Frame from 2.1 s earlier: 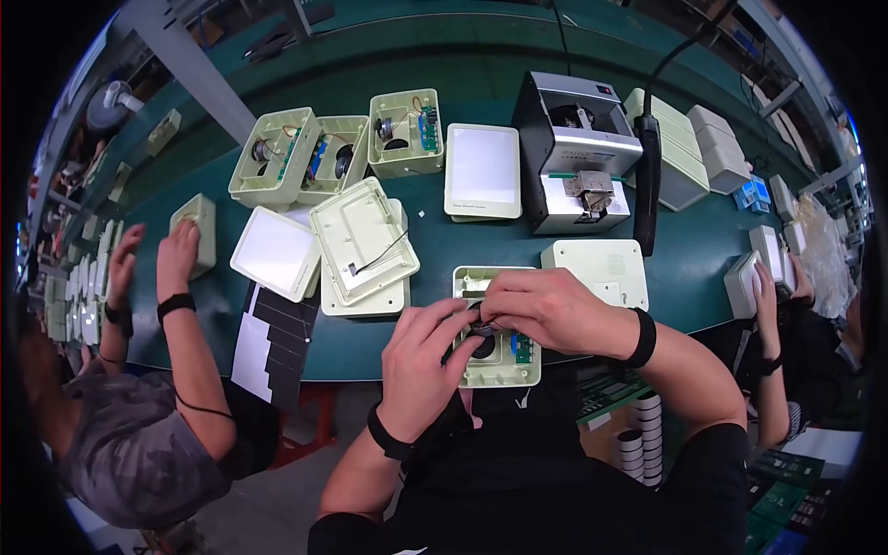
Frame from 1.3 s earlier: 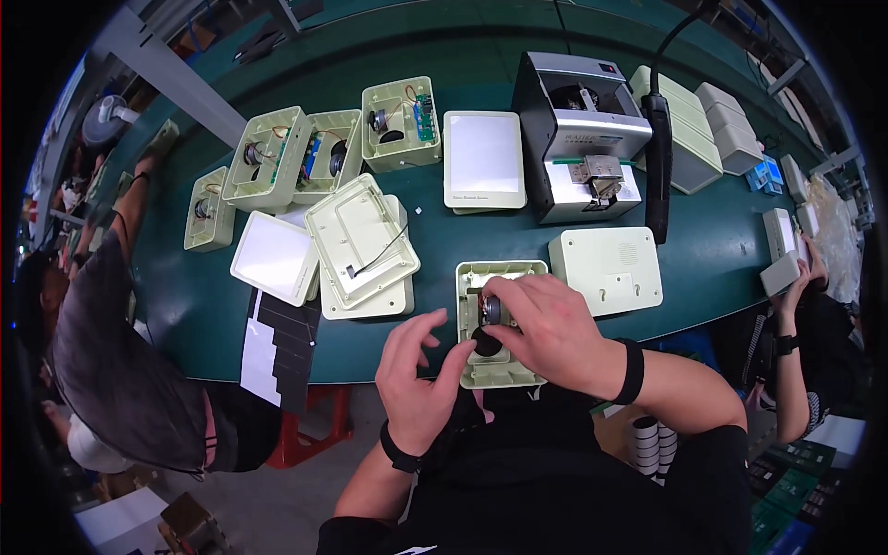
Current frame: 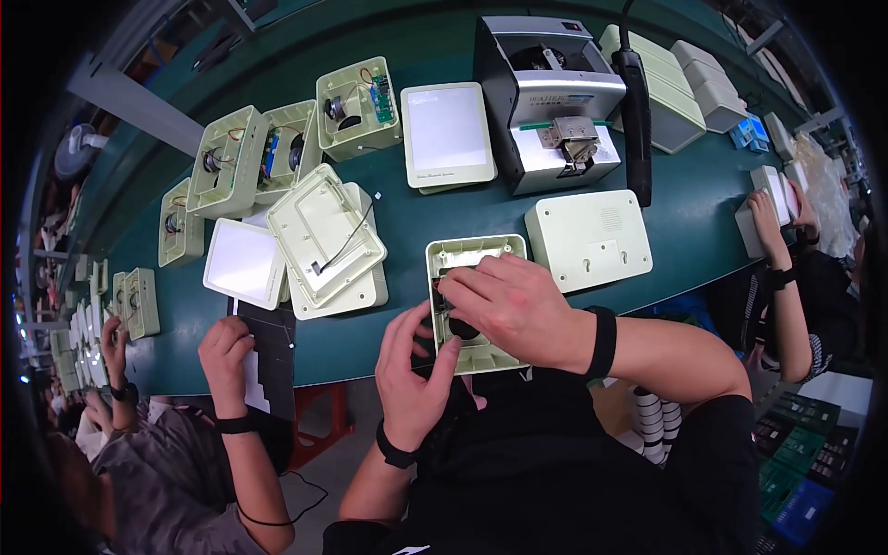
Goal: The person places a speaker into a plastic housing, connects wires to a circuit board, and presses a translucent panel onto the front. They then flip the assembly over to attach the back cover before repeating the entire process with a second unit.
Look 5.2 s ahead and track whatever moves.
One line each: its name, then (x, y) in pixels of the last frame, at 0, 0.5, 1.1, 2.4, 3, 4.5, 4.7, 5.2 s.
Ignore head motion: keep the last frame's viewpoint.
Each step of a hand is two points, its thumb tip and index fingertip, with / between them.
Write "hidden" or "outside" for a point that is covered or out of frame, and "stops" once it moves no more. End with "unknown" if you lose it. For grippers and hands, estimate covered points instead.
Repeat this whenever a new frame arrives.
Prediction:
round black and silver speaker: (444, 293) (449, 295) (454, 308) (443, 266) stops
left hand: (454, 344)/(429, 303) (462, 350)/(434, 310) (466, 365)/(439, 321) (488, 339)/(430, 286) (313, 286)/(270, 262) (278, 368)/(251, 349) (289, 370)/(260, 349) (280, 363)/(252, 341)
right hand: (461, 317)/(450, 292) (478, 320)/(458, 293) (490, 332)/(455, 296) (467, 285)/(444, 254) (396, 218)/(400, 197) (451, 452)/(438, 429) (455, 451)/(440, 428) (467, 440)/(440, 417)

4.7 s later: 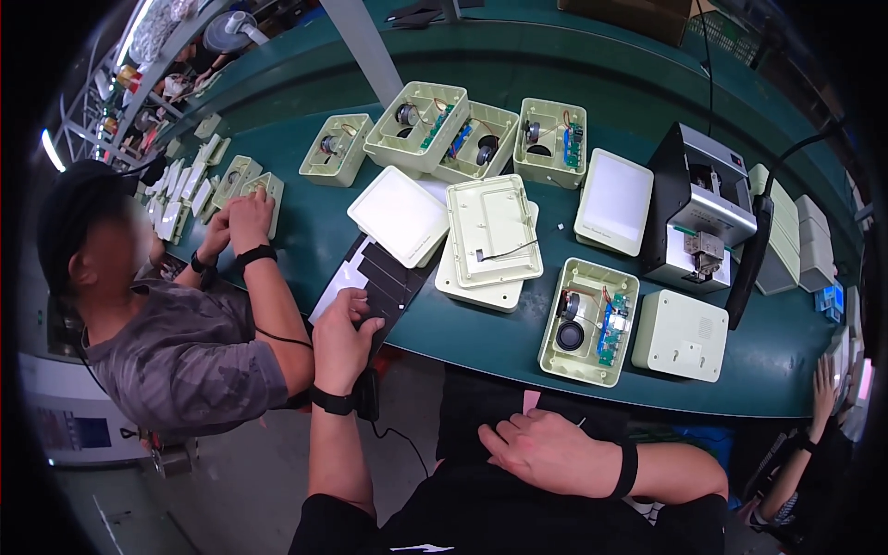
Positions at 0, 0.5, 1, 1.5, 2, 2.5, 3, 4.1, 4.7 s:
small black tape strip: hidden (358, 310) (378, 303) (552, 373) (611, 285) (606, 270) hidden (592, 313) (593, 311)
left hand: (378, 324)/(362, 293) (372, 314)/(358, 282) (362, 300)/(354, 279) (528, 396)/(522, 342) (559, 325)/(590, 268) (566, 326)/(587, 290) (578, 317)/(583, 309) stops
right hand: (495, 460)/(495, 435) (510, 456)/(499, 426) (499, 433)/(499, 404) (553, 383)/(555, 367) (605, 334)/(621, 283) (600, 339)/(614, 275) (601, 330)/(607, 320) (600, 326)/(602, 315) (604, 320)/(607, 309)

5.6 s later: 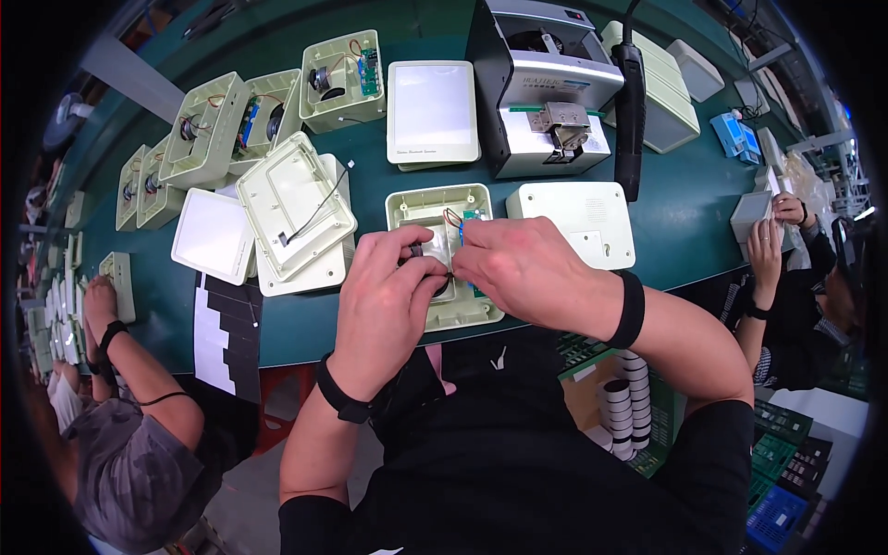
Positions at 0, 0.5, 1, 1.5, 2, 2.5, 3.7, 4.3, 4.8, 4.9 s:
translucent front panel with wire: (296, 205) (296, 205) (296, 205) (300, 198) (380, 335) (485, 419) (494, 368) (499, 365) stops
left hand: (433, 281)/(436, 269) (439, 278)/(439, 270) (422, 288)/(413, 262) (325, 269)/(273, 222) (346, 353)/(358, 317) (458, 420)/(463, 396) (499, 392)/(496, 355) stops
right hand: (467, 272)/(473, 268) (468, 275)/(478, 274) (451, 261)/(456, 248) (356, 206)/(361, 182) (441, 258)/(425, 245) (484, 312)/(464, 326) (505, 280)/(511, 277) (506, 270)/(520, 272) (506, 280)/(517, 275) (503, 277)/(515, 267)

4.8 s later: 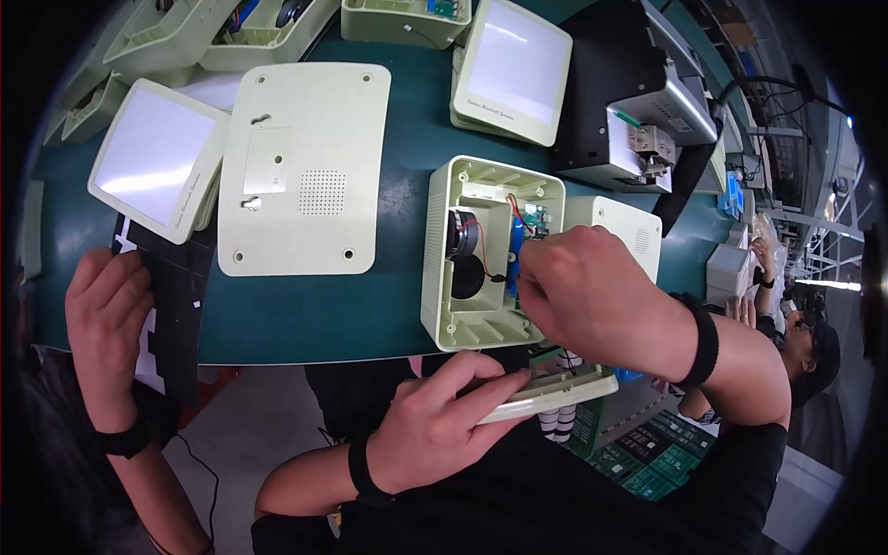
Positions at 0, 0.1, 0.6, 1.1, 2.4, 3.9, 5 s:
translucent front panel with wire: (545, 393) (543, 393) (587, 324) (563, 294) (576, 254) (516, 250) (511, 262)
left hand: (520, 417)/(526, 377) (519, 416)/(523, 375) (555, 379)/(543, 296) (560, 254)/(517, 167) (561, 357)/(555, 311) (517, 351)/(499, 330) (496, 268)/(492, 176)
right hand: (535, 288)/(549, 286) (538, 286)/(552, 279) (543, 408)/(602, 245) (582, 387)/(596, 205) (581, 358)/(594, 165) (545, 337)/(536, 181) (501, 339)/(530, 186)

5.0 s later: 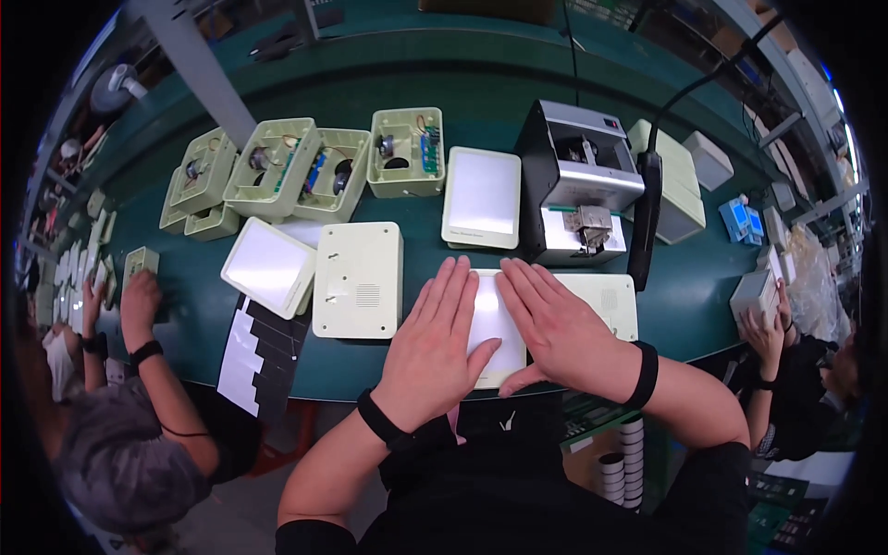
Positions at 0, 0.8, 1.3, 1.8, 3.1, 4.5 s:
pale green housing with circuit board: (486, 333) (485, 330) (506, 358) (532, 352) (579, 411) (574, 321)
translucent front panel with wire: (487, 327) (488, 352) (510, 389) (547, 380) hidden hidden
left hand: (488, 336)/(472, 274) (490, 373)/(437, 300) (498, 404)/(455, 323) (526, 410)/(468, 341) (549, 432)/(548, 380) (493, 388)/(458, 323)
right hand: (503, 390)/(504, 275) (509, 386)/(538, 289) (516, 401)/(539, 309) (605, 361)/(565, 292) (630, 452)/(625, 352) (571, 377)/(569, 365)

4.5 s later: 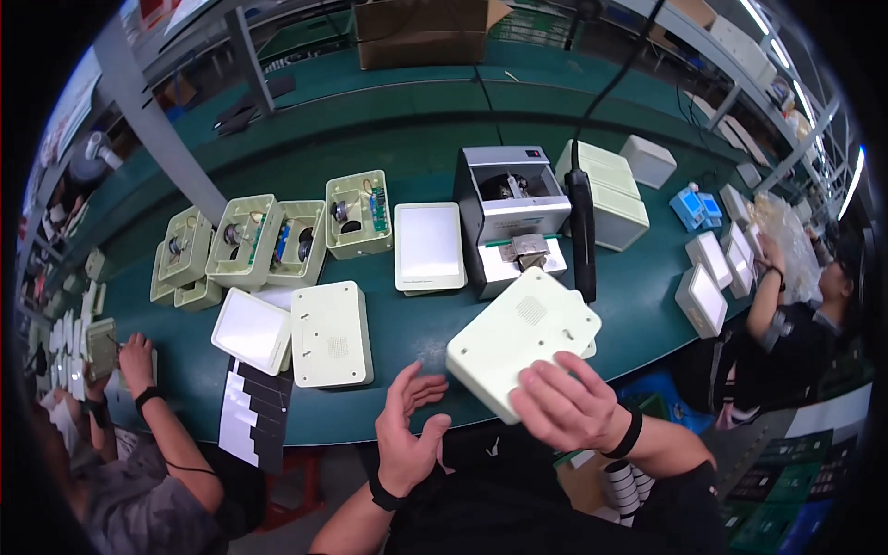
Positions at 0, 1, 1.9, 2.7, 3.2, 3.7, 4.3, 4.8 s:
pale green housing with circuit board: (522, 343) (457, 344) (449, 341) stops
pale green housing with circuit board: (358, 212) (358, 212) (356, 210) (497, 336) (480, 334) (490, 348) stops
left hand: (460, 416)/(420, 363) (456, 404)/(434, 367) (380, 368)/(343, 330) (406, 404)/(384, 361) (409, 381)/(402, 345) (298, 392)/(275, 371) (282, 426)/(251, 405) (278, 426)/(249, 408)
right hand: (530, 394)/(521, 383) (483, 416)/(470, 390) (355, 253)/(358, 243) (474, 421)/(474, 416) (446, 392)/(448, 381) (554, 366)/(558, 361) (442, 486)/(441, 476) (442, 482)/(445, 472)

